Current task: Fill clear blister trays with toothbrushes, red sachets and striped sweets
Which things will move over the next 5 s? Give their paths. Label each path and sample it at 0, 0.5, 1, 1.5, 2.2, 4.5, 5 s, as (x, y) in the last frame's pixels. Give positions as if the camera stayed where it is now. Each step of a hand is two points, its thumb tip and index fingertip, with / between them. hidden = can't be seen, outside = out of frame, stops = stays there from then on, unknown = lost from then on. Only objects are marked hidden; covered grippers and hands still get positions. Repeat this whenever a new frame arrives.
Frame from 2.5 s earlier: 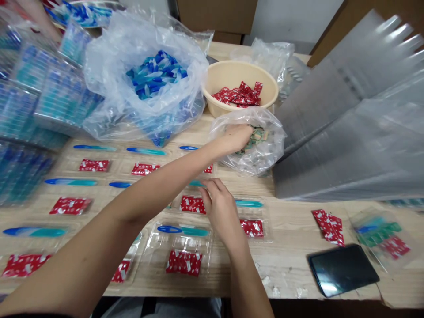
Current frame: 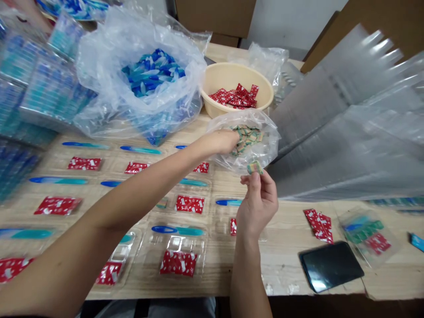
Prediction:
stack of green-striped beige sweets: (254, 167) (258, 168) (256, 168) (245, 167) (245, 169) hidden hidden
left hand: (230, 150)/(232, 152) (241, 141)/(242, 144) (245, 135)/(248, 134) (245, 159)/(246, 158) (241, 160)/(248, 155) (117, 156)/(114, 152) (118, 149)/(121, 153)
right hand: (255, 174)/(256, 169) (257, 174)/(258, 170) (255, 173)/(256, 169) (247, 174)/(248, 165) (249, 174)/(251, 166) unknown

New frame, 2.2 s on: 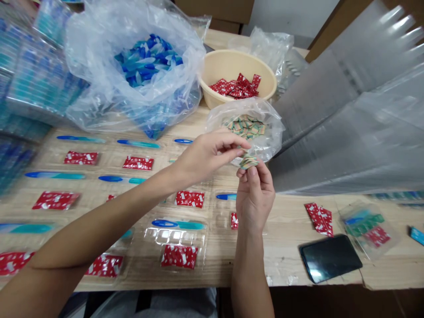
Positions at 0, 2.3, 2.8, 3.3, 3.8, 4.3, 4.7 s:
stack of green-striped beige sweets: (247, 162) hidden hidden (113, 161) stops
left hand: (243, 152)/(250, 148) (113, 150)/(110, 146) (113, 143)/(117, 147) (236, 132)/(238, 139) (242, 123)/(245, 127) (244, 126)/(247, 132) (244, 146)/(242, 151)

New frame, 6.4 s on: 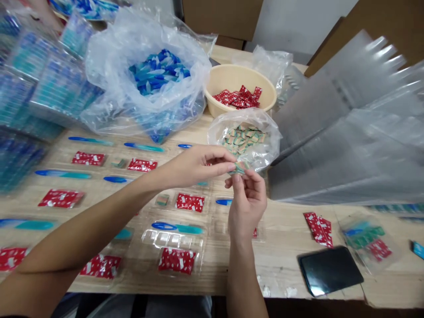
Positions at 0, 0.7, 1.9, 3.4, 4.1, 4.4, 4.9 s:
stack of green-striped beige sweets: (237, 170) (227, 175) (227, 176) (215, 175) (224, 170) (236, 169) (236, 175)
left hand: (237, 167)/(237, 175) (227, 159)/(226, 166) (222, 177)/(219, 177) (213, 170)/(206, 177) (241, 140)/(241, 143) (245, 143)/(244, 148) (233, 167)/(232, 175)
right hand: (234, 175)/(241, 171) (229, 179)/(230, 172) (231, 181)/(234, 182) (217, 181)/(220, 172) (225, 176)/(227, 170) (236, 175)/(237, 168) (237, 180)/(241, 168)

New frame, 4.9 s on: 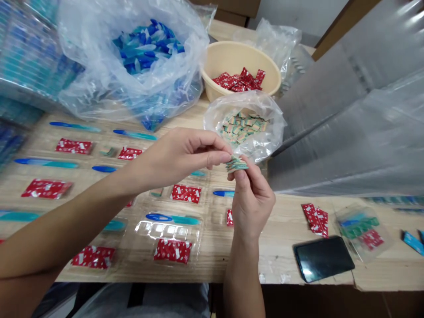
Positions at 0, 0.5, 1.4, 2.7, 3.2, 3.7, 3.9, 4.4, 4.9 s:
stack of green-striped beige sweets: (237, 164) (226, 170) (215, 218) hidden hidden hidden (215, 222) stops
left hand: (233, 155)/(231, 164) (220, 167)/(225, 170) (149, 193)/(160, 191) (249, 133)/(249, 135) (244, 131)/(248, 136) unknown
right hand: (237, 170)/(241, 157) (224, 176)/(226, 165) (215, 217)/(216, 222) (210, 181)/(206, 177) (208, 184)/(203, 180) (206, 184)/(204, 179) (212, 181)/(206, 179) (212, 181)/(205, 180) (218, 181)/(210, 181)

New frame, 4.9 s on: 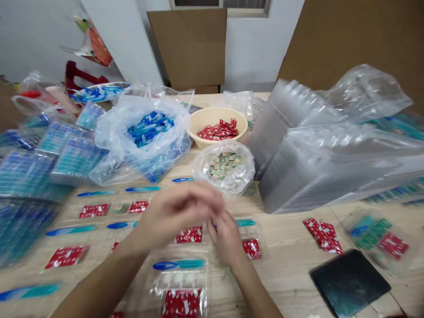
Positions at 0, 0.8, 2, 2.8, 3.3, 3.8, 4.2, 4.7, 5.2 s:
left hand: (208, 205)/(217, 205) (216, 263)/(219, 266) unknown
right hand: (208, 214)/(202, 215) (223, 203)/(219, 201) (220, 286)/(216, 277) (228, 294)/(223, 278) outside/(235, 309) (237, 300)/(235, 294) (241, 300)/(239, 292) stops

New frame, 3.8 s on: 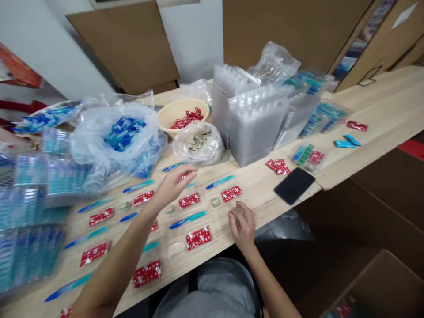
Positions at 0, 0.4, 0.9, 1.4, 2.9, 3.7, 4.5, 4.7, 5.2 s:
stack of green-striped beige sweets: hidden hidden hidden hidden (191, 142) (192, 155) stops
left hand: (195, 175)/(199, 172) (205, 147)/(209, 146) (209, 148)/(208, 149) (217, 145)/(213, 144) (189, 142)/(188, 143) (188, 159)/(190, 156) (188, 158)/(191, 158) (187, 160)/(192, 159) (190, 156)/(194, 149)
right hand: (231, 214)/(229, 212) (234, 214)/(231, 211) (233, 213)/(230, 210) (233, 213)/(229, 210) (195, 149)/(195, 147) (196, 162)/(193, 150) (198, 154)/(198, 151) (198, 154)/(198, 151) (197, 158)/(195, 150)

